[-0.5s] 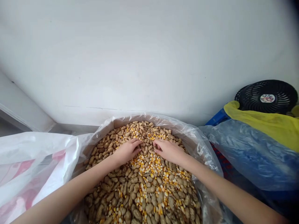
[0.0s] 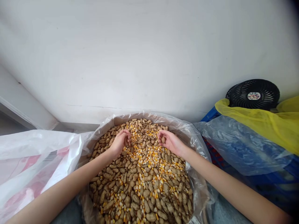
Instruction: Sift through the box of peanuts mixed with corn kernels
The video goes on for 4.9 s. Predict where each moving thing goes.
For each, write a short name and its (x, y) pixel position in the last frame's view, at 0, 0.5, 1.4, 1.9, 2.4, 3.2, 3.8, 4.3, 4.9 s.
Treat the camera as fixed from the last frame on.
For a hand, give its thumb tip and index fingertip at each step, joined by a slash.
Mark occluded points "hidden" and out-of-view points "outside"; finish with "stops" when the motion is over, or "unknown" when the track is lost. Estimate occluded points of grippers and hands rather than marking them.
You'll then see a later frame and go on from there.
handful of peanuts: (128, 140) (134, 142) (130, 141) hidden hidden (126, 135) (126, 136) (125, 138) (128, 144)
handful of peanuts: (163, 139) (157, 144) (159, 139) (160, 142) (160, 141) (158, 140) (164, 143) (157, 146) (157, 146)
left hand: (129, 135)/(129, 135) (141, 142)/(140, 143) (135, 134)/(136, 137) (140, 139)/(135, 144) (140, 148)/(141, 144) (133, 135)/(132, 136) (134, 142)/(132, 141) (128, 127)/(127, 137) (134, 141)/(134, 144)
right hand: (159, 133)/(159, 136) (152, 140)/(151, 141) (154, 132)/(156, 137) (153, 135)/(156, 140) (153, 135)/(157, 139) (154, 142)/(153, 140) (155, 136)/(159, 140) (150, 141)/(152, 144) (150, 140)/(151, 143)

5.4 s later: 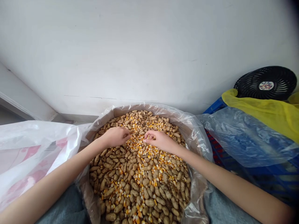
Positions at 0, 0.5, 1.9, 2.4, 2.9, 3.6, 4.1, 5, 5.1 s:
handful of peanuts: (150, 137) (153, 144) hidden (3, 145) hidden hidden hidden hidden hidden
handful of peanuts: hidden hidden hidden hidden hidden hidden (151, 116) (149, 124) (145, 121)
handful of peanuts: hidden hidden hidden hidden hidden hidden hidden (117, 125) (123, 122)
right hand: (143, 141)/(146, 140) (144, 138)/(142, 137) (146, 147)/(146, 143) outside (125, 131)/(126, 134) (139, 119)/(137, 114) (147, 112)/(148, 114) (142, 117)/(148, 123) (140, 124)/(143, 124)

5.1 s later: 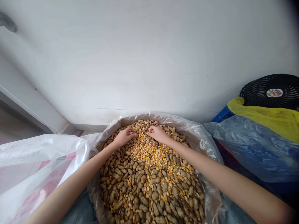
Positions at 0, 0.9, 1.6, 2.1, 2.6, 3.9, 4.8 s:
handful of peanuts: (152, 131) (156, 135) (155, 137) (154, 138) (162, 137) hidden (159, 140)
left hand: (136, 135)/(133, 133) (133, 131)/(134, 130) (134, 138)/(134, 139) (134, 135)/(131, 143) (128, 132)/(128, 140) (133, 143)/(131, 144) (142, 141)/(137, 141)
right hand: (147, 134)/(150, 134) (150, 133)/(150, 132) (149, 138)/(151, 137) (147, 133)/(150, 136) (157, 130)/(156, 131) (153, 142)/(160, 144) (155, 142)/(158, 142)

